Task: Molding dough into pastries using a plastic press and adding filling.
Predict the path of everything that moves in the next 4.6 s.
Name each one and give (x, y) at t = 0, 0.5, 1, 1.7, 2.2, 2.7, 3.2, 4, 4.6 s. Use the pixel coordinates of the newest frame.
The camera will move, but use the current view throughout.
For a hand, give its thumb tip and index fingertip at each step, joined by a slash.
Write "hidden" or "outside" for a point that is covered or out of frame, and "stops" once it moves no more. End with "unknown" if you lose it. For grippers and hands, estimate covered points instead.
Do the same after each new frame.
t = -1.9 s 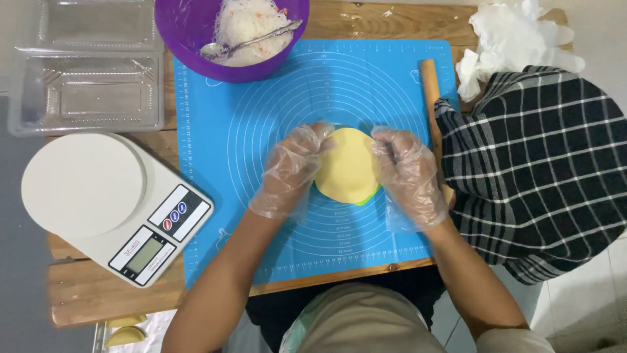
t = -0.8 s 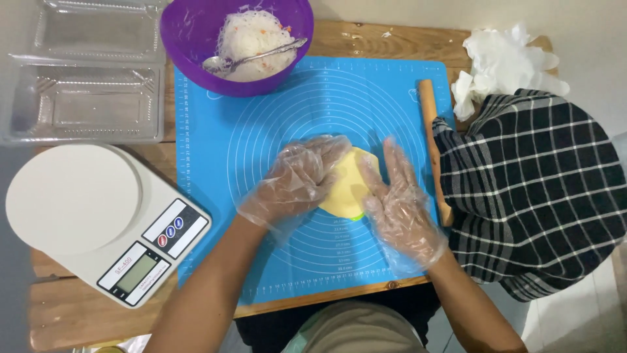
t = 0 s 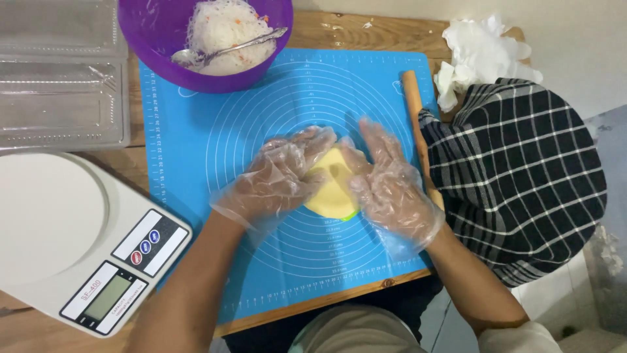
round yellow dough sheet: (334, 183) (325, 182) (319, 181) (331, 183) (337, 184) stops
left hand: (328, 172)/(327, 158) (325, 163)/(322, 142) (328, 167)/(324, 145) (322, 169)/(330, 147) (333, 190)/(342, 144) (348, 224)/(340, 142) (340, 214)/(339, 139) (339, 220)/(339, 141) (340, 222)/(341, 142)
right hand: (352, 181)/(340, 146) (326, 185)/(316, 144) (314, 217)/(304, 160) (332, 257)/(316, 202) (360, 237)/(352, 184) (365, 205)/(355, 160) (352, 209)/(339, 170) (360, 218)/(348, 164) (360, 214)/(343, 176)

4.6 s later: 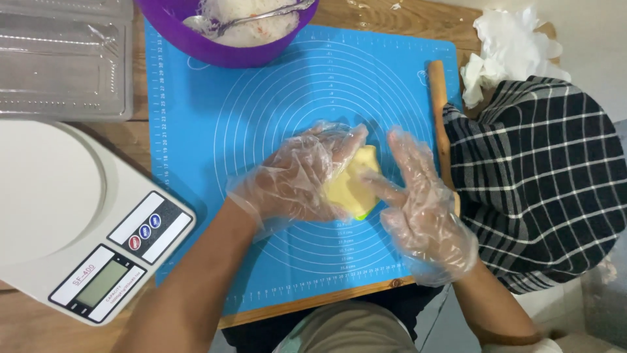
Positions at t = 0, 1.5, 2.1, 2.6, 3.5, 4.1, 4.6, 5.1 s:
round yellow dough sheet: (352, 183) (350, 185) (350, 185) (348, 185) (350, 182) (352, 184) (348, 164) (331, 189)
green plastic pastry press: (351, 183) (347, 185) (347, 185) (346, 185) (349, 183) (353, 184) (350, 166) (331, 189)
left hand: (353, 218)/(360, 132) (351, 219)/(363, 131) (358, 210)/(356, 132) (356, 211)/(361, 133) (357, 215)/(369, 145) (355, 218)/(365, 136) (312, 135)/(334, 107) (320, 171)/(333, 129)
right hand: (379, 212)/(362, 170) (373, 213)/(357, 182) (366, 227)/(348, 194) (354, 234)/(331, 201) (343, 222)/(327, 186) (366, 204)/(368, 160) (378, 230)/(364, 188) (371, 206)/(355, 164)

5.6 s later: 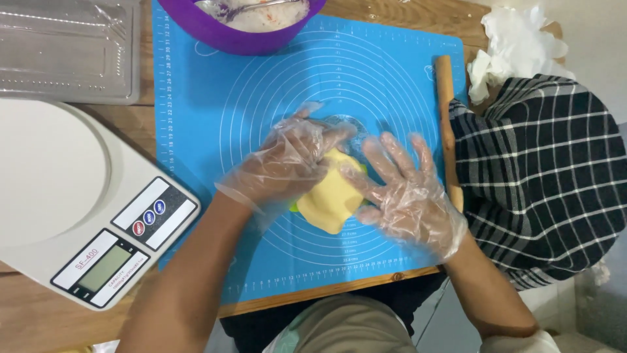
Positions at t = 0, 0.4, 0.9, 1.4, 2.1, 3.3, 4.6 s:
left hand: (331, 158)/(353, 126) (332, 158)/(350, 151) (324, 142)/(335, 139) (336, 158)/(349, 143) (339, 163)/(351, 139) (310, 140)/(320, 139) (341, 159)/(335, 141)
right hand: (352, 208)/(344, 166) (354, 220)/(344, 176) (357, 229)/(345, 186) (347, 240)/(337, 193) (335, 236)/(322, 192) (348, 215)/(343, 172) (327, 215)/(331, 171)

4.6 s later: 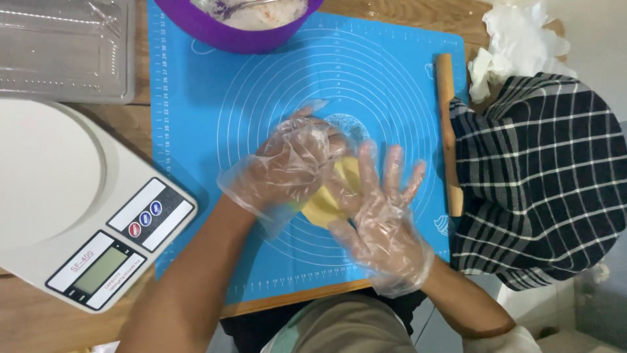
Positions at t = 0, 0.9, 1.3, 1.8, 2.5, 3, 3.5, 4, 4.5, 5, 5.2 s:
round yellow dough sheet: (333, 190) (333, 188) (332, 188) (332, 190) (332, 186) (333, 181) (334, 183) (333, 179) (340, 178) (342, 170) (343, 172)
green plastic pastry press: (332, 190) (333, 188) (332, 188) (331, 189) (331, 186) (333, 181) (334, 182) (333, 179) (339, 176) (341, 170) (342, 172)
left hand: (342, 158)/(336, 141) (338, 155)/(320, 134) (342, 165)/(326, 145) (337, 149)/(320, 134) (323, 144)/(306, 139) (321, 140)/(305, 140) (316, 128)/(301, 134) (313, 138)/(298, 150) (309, 151)/(293, 149) (305, 147)/(290, 135) (305, 145)/(291, 129)
right hand: (328, 215)/(331, 171) (369, 178)/(378, 134) (328, 169)/(350, 108) (326, 169)/(347, 109) (327, 161)/(348, 108) (338, 169)/(373, 110) (342, 166)/(382, 96) (342, 166)/(379, 96) (342, 159)/(382, 91) (343, 156)/(378, 88) (335, 155)/(367, 91)

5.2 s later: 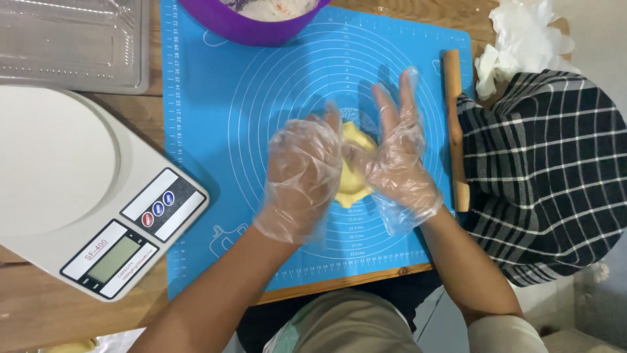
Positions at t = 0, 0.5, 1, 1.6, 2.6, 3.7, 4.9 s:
left hand: (314, 137)/(300, 121) (304, 128)/(315, 115) (317, 137)/(308, 124) (325, 124)/(306, 125) (327, 128)/(315, 129) (331, 137)/(314, 140) (338, 133)/(320, 133)
right hand: (344, 148)/(377, 84) (341, 139)/(375, 79) (354, 147)/(386, 87) (356, 143)/(387, 87) (351, 152)/(375, 97) (365, 146)/(384, 101) (366, 155)/(384, 105)

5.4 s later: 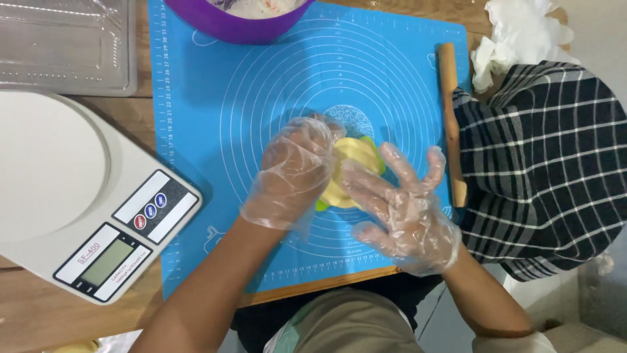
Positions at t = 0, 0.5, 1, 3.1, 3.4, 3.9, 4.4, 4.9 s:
green plastic pastry press: (350, 175) (347, 175) (346, 176) (346, 178) (340, 186) stops
left hand: (323, 127)/(309, 125) (314, 134)/(302, 131) (317, 138)/(307, 134) (329, 162)/(336, 147) (306, 156)/(312, 143) (283, 157)/(286, 145) (293, 153)/(301, 145) (309, 155)/(311, 140)
right hand: (354, 235)/(336, 183) (348, 222)/(329, 186) (350, 217)/(327, 186) (396, 193)/(369, 160) (376, 203)/(359, 160) (351, 195)/(348, 157) (359, 203)/(353, 160) (379, 217)/(356, 178)

